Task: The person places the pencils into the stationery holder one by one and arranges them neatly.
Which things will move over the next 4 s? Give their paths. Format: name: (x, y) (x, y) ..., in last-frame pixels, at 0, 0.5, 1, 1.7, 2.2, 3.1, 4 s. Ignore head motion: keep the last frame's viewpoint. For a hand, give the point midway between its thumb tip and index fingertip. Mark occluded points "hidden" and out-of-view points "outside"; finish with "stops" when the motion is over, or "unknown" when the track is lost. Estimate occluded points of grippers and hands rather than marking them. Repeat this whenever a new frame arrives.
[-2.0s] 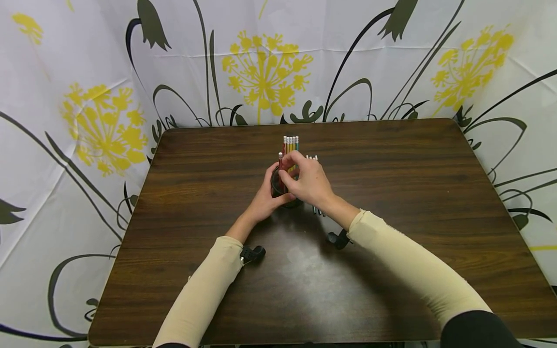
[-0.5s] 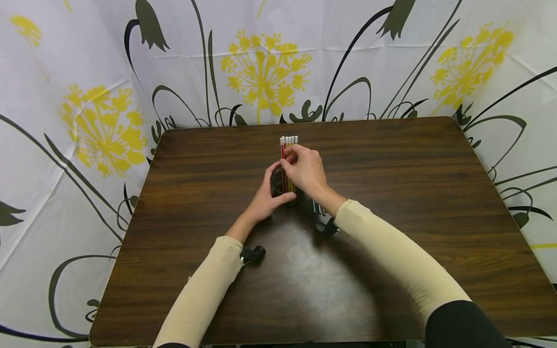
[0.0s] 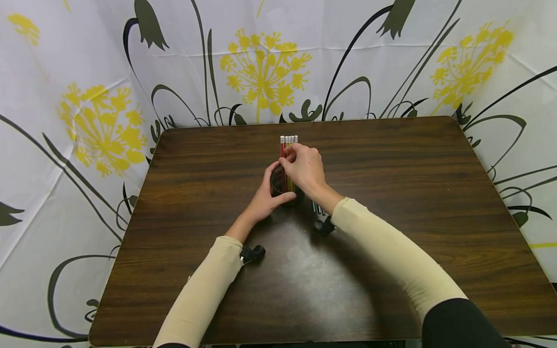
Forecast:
dark blue pencil: hidden hidden (322, 184) (322, 185) (329, 187) (321, 144) (294, 167)
right hand: (272, 157) (278, 155) (310, 158) (309, 172) (314, 171) (314, 129) (284, 159)

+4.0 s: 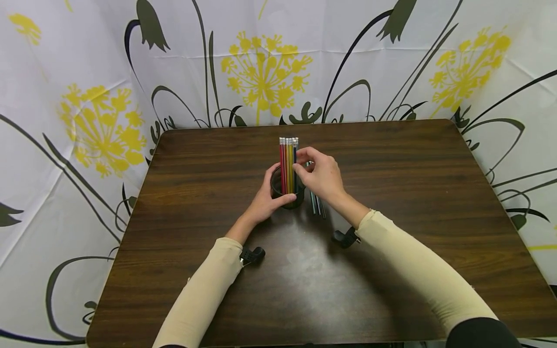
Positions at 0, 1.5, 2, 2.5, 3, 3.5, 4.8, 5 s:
black pencil: (319, 189) (319, 189) (319, 189) (319, 189) (320, 190) (326, 195) (296, 163) (295, 167)
right hand: (284, 160) (286, 159) (292, 157) (309, 169) (307, 177) (312, 180) (286, 155) (285, 160)

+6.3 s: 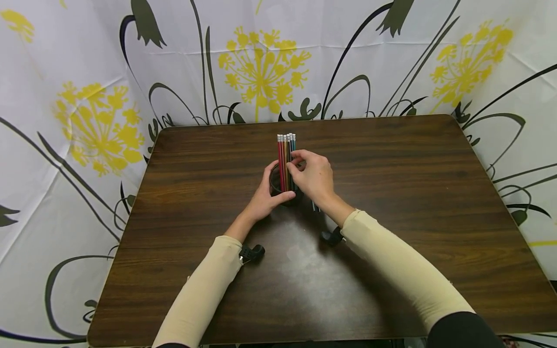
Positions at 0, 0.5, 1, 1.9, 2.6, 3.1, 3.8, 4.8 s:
dark blue pencil: (315, 184) (315, 184) (315, 184) (315, 184) (331, 179) (316, 147) (288, 168) (287, 167)
right hand: (279, 159) (280, 158) (285, 156) (302, 172) (319, 164) (309, 135) (278, 163) (276, 162)

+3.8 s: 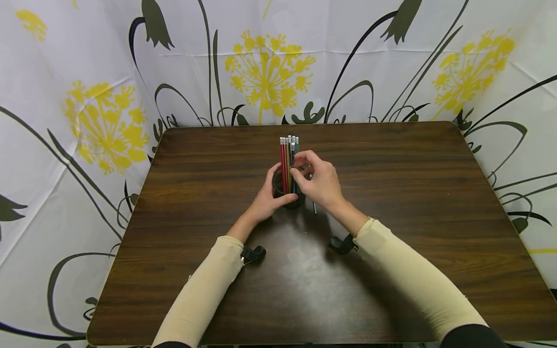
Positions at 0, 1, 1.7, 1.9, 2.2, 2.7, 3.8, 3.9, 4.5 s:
teal green pencil: (312, 185) (312, 185) (312, 185) (312, 185) (312, 185) (312, 185) (331, 158) (330, 151) (298, 156)
right hand: (282, 164) (280, 163) (280, 160) (281, 160) (282, 159) (306, 160) (320, 145) (320, 139) (288, 146)

